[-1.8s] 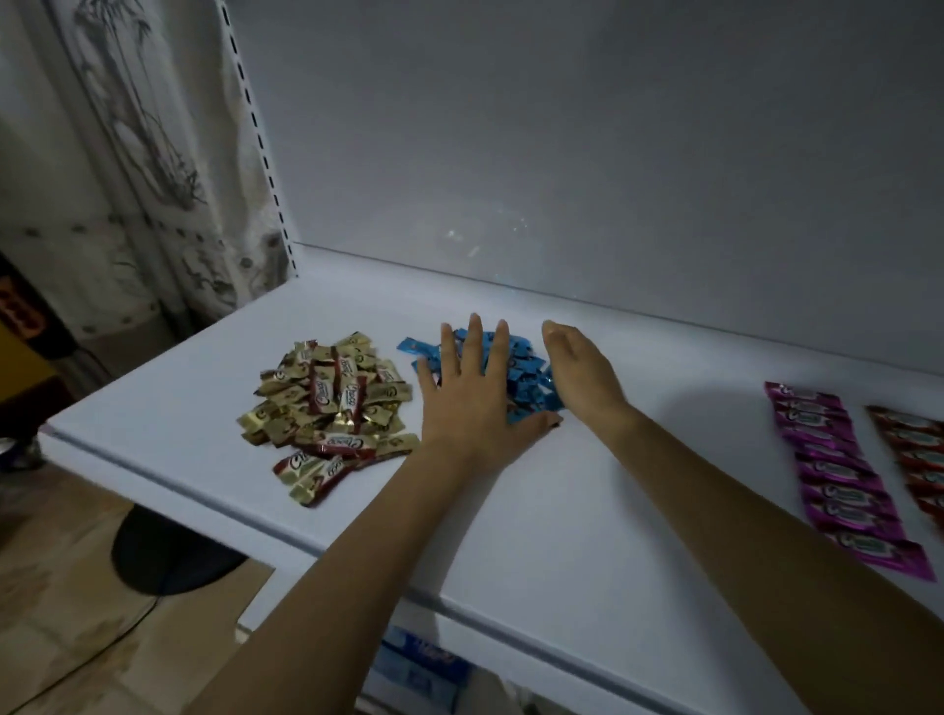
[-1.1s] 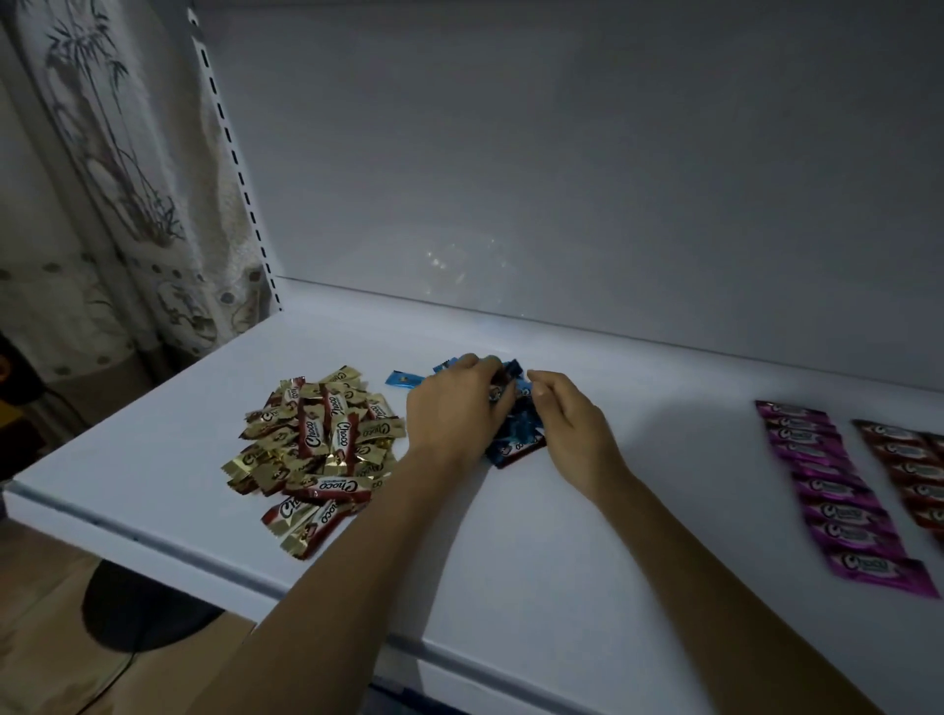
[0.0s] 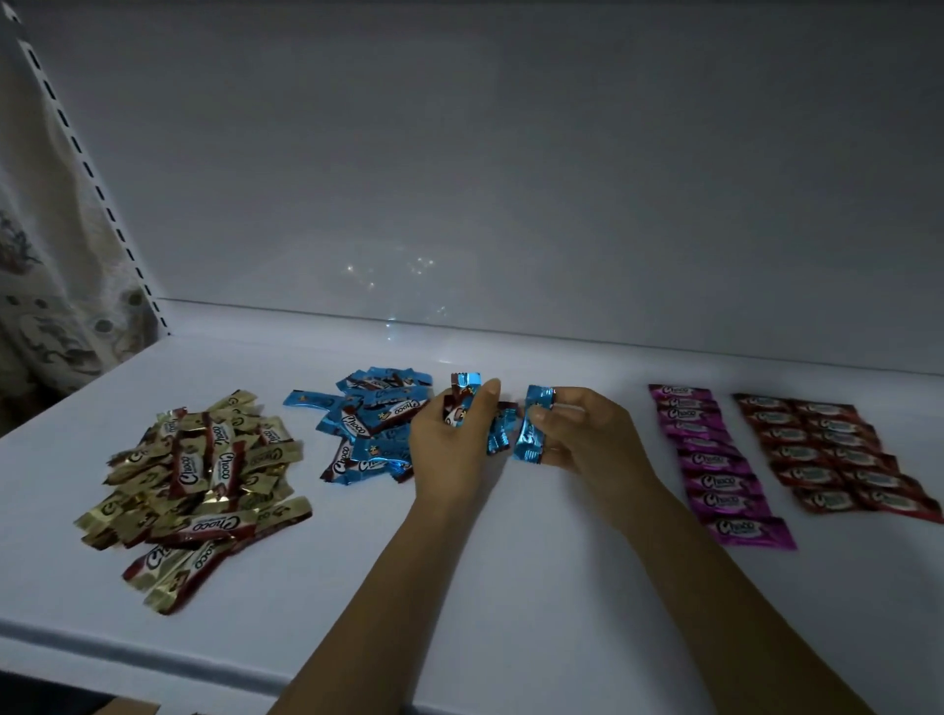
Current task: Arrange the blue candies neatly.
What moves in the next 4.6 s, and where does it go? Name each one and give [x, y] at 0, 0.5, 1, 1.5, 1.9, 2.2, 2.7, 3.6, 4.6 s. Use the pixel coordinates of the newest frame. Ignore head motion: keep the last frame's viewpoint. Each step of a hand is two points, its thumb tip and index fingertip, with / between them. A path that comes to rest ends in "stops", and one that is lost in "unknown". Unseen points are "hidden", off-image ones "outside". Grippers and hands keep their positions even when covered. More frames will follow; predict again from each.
handful of blue candies: [475, 408] [476, 417] [481, 420] [491, 419] [481, 418] stops
blue Choco candy: [534, 423] [554, 443] [558, 432] [547, 396] [541, 376] [564, 379] stops
blue Choco candy: hidden hidden hidden hidden hidden [520, 414] [564, 458] [541, 452] [546, 432]
right hand: [530, 412]/[534, 401] [608, 379]/[589, 388] [562, 431]/[563, 429] [546, 403]/[549, 390] [549, 370]/[546, 402] [528, 419]/[522, 426] [574, 425]/[558, 396] [533, 470]/[553, 461] [554, 456]/[557, 446]

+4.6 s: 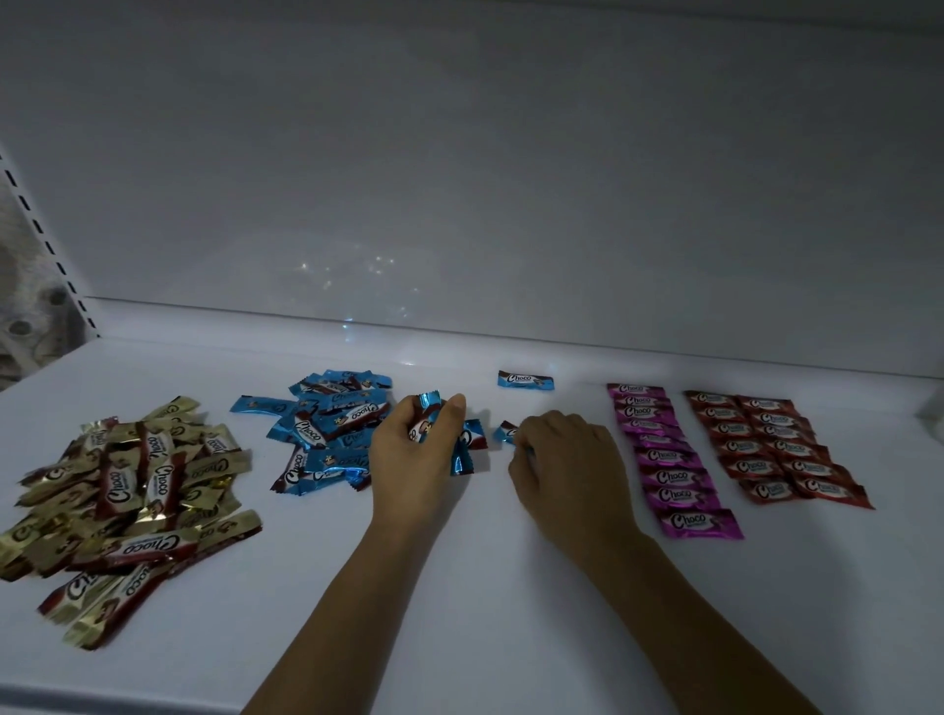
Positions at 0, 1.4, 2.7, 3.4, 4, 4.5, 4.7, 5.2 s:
handful of blue candies: [443, 429] [438, 430] [432, 431] [430, 429] [431, 426] [422, 425] [423, 426] [428, 429]
blue Choco candy: [507, 433] [525, 392] stops
blue Choco candy: hidden hidden [517, 435] [529, 408] stops
blue Choco candy: hidden hidden hidden hidden [457, 444] [481, 410] [490, 402] [484, 409]
left hand: [454, 395]/[455, 403] [449, 402]/[456, 405] [447, 396]/[453, 410] [448, 398]/[452, 408] [434, 389]/[448, 403] [452, 393]/[459, 407] [453, 394]/[460, 412] [459, 404]/[469, 414]
right hand: [516, 457]/[519, 447] [483, 390]/[484, 415] [527, 426]/[512, 413] [514, 432]/[514, 407] [465, 438]/[466, 452] [505, 396]/[496, 410] [518, 386]/[505, 390] [496, 409]/[503, 398]

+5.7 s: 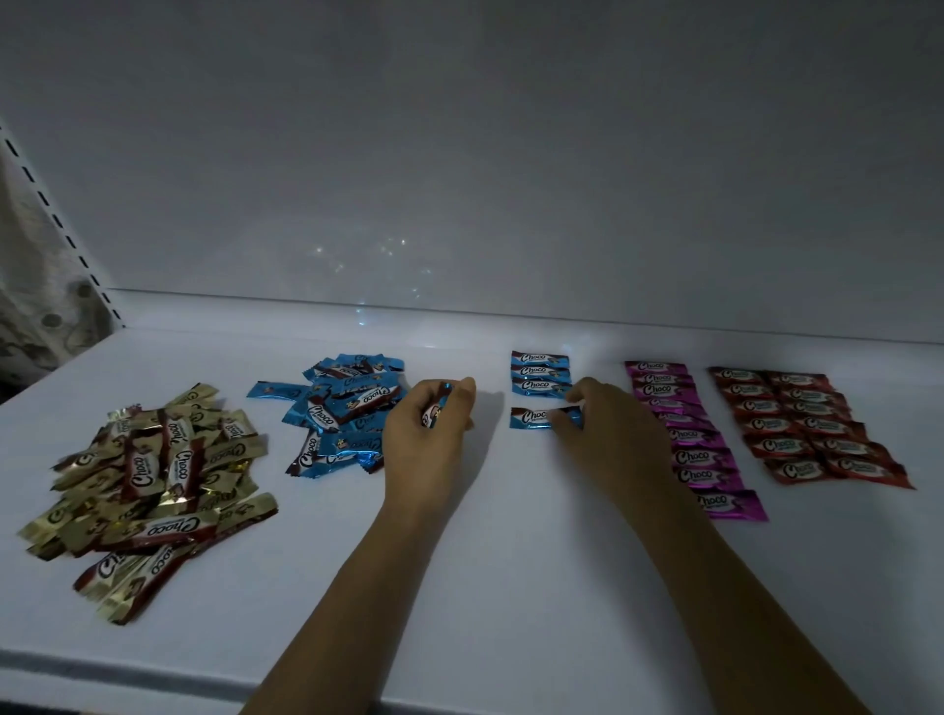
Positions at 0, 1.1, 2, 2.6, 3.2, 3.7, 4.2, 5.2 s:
handful of blue candies: [435, 408] [449, 411] [448, 412] [467, 420] hidden hidden hidden hidden
blue Choco candy: hidden hidden hidden [484, 419] [539, 419] stops
blue Choco candy: hidden hidden hidden hidden hidden hidden [473, 425] [534, 432]
left hand: [464, 378]/[474, 393] [478, 377]/[488, 379] [470, 380]/[483, 381] [456, 378]/[487, 387] [450, 372]/[487, 389] [453, 374]/[487, 391] [422, 369]/[490, 367] [465, 387]/[490, 402]
right hand: [556, 402]/[571, 387] [511, 395]/[523, 398] [522, 414]/[540, 381] [495, 412]/[494, 435] [557, 396]/[560, 390] [536, 407]/[547, 404] [473, 386]/[487, 439] [549, 403]/[563, 411]

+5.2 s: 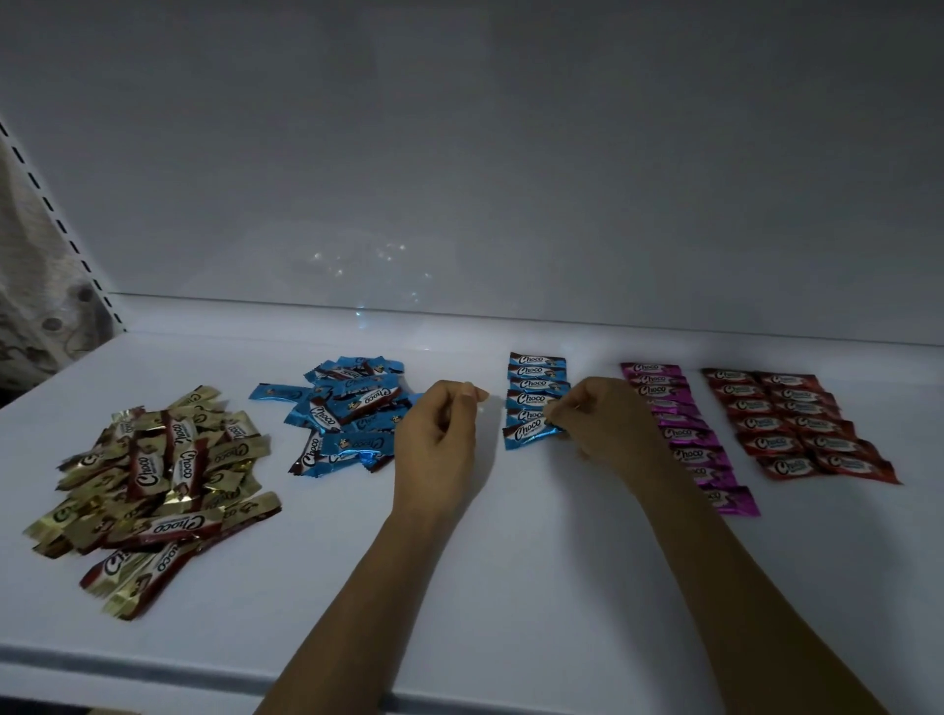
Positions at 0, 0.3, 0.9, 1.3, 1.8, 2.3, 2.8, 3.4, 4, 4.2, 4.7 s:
blue Choco candy: hidden hidden [440, 454] [441, 445] [456, 460] [496, 387] [531, 437] [540, 459] stops
left hand: [465, 386]/[490, 401] [457, 382]/[487, 398] [356, 369]/[474, 353] [366, 360]/[471, 351] [390, 361]/[487, 357] [503, 398]/[514, 399] [522, 434]/[510, 419] [538, 450]/[504, 388] [509, 436]/[512, 410] [500, 427]/[487, 387] [427, 400]/[403, 361]
right hand: [547, 403]/[561, 410] [545, 411]/[571, 408] [448, 424]/[476, 419] [439, 455]/[453, 439] [441, 459]/[455, 433] [513, 373]/[507, 382] [540, 430]/[545, 431] [557, 426]/[569, 422] [535, 432]/[539, 416] [526, 403]/[529, 401] [472, 425]/[481, 428]

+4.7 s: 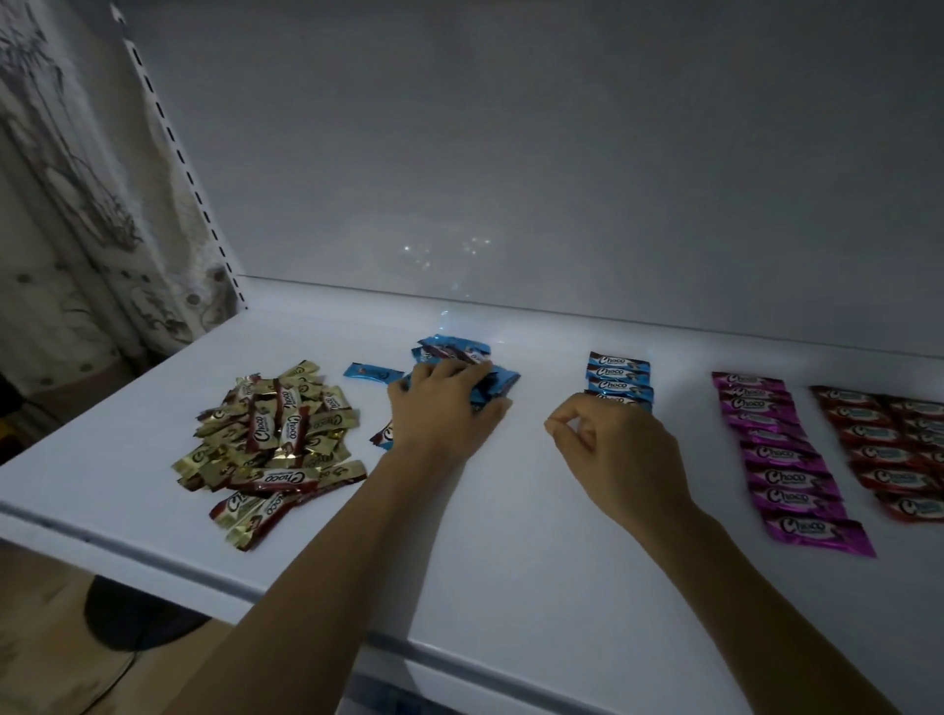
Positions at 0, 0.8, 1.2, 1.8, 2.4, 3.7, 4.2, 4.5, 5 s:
handful of blue candies: hidden [426, 304] [494, 380] [531, 403] [539, 405] [572, 435] [535, 411] [538, 413] [573, 441]
blue Choco candy: hidden hidden [529, 408] [612, 498] [615, 518] [610, 469] stops
blue Choco candy: hidden hidden hidden hidden hidden [621, 452] [611, 494] [604, 493] [601, 493]
left hand: [505, 393]/[484, 352] [434, 289]/[425, 280] [486, 349]/[507, 357] [528, 375]/[541, 373] [544, 383]/[553, 377] [609, 436]/[604, 409] [558, 400]/[560, 386] [563, 401]/[564, 386] [608, 438]/[614, 408]
right hand: [550, 420]/[558, 424] [537, 411]/[537, 418] [494, 422]/[506, 406] [580, 520]/[607, 474] [600, 483]/[632, 504] [646, 448]/[642, 451] [629, 472]/[644, 486] [623, 482]/[641, 486] [625, 451]/[607, 451]

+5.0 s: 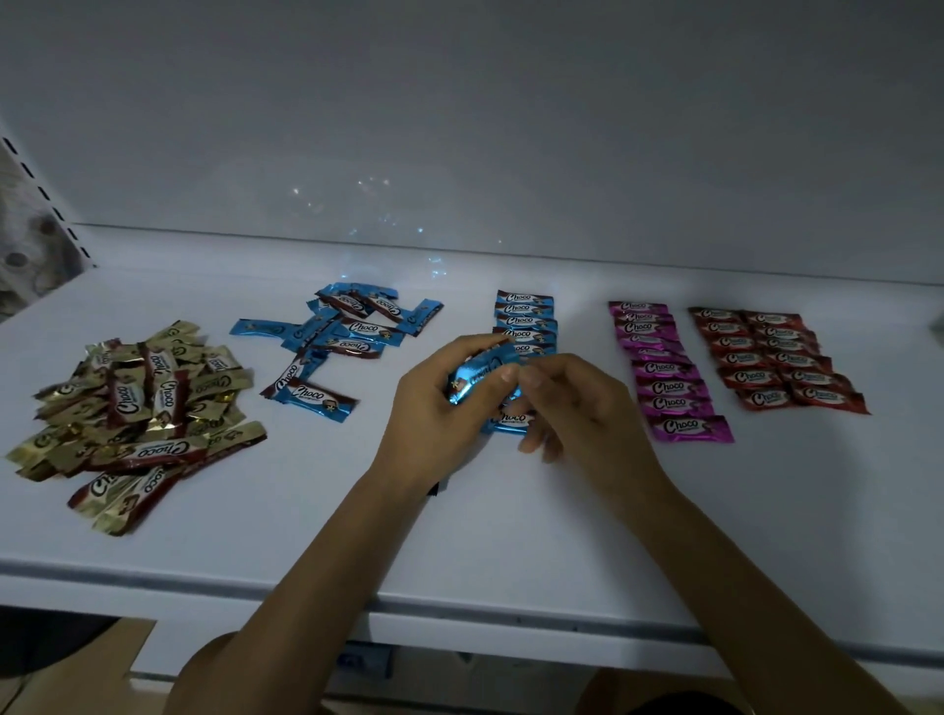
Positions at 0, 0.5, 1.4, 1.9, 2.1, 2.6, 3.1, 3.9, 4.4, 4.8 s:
handful of blue candies: [478, 373] [449, 366] [435, 364] stops
blue Choco candy: [513, 377] [495, 395] [510, 444] [518, 444] [525, 443] stops
left hand: [511, 365]/[516, 336] [481, 359]/[486, 338] [462, 356]/[463, 331] [461, 355]/[461, 329] [459, 352]/[461, 328] [463, 355]/[463, 334] stops
right hand: [526, 375]/[511, 378] [523, 391]/[525, 391] [534, 422]/[546, 415] [516, 438]/[515, 417] [524, 437]/[514, 410] [526, 443]/[511, 411] [510, 443]/[507, 405] [529, 418]/[538, 398] [552, 385]/[557, 365] [544, 380]/[548, 363]

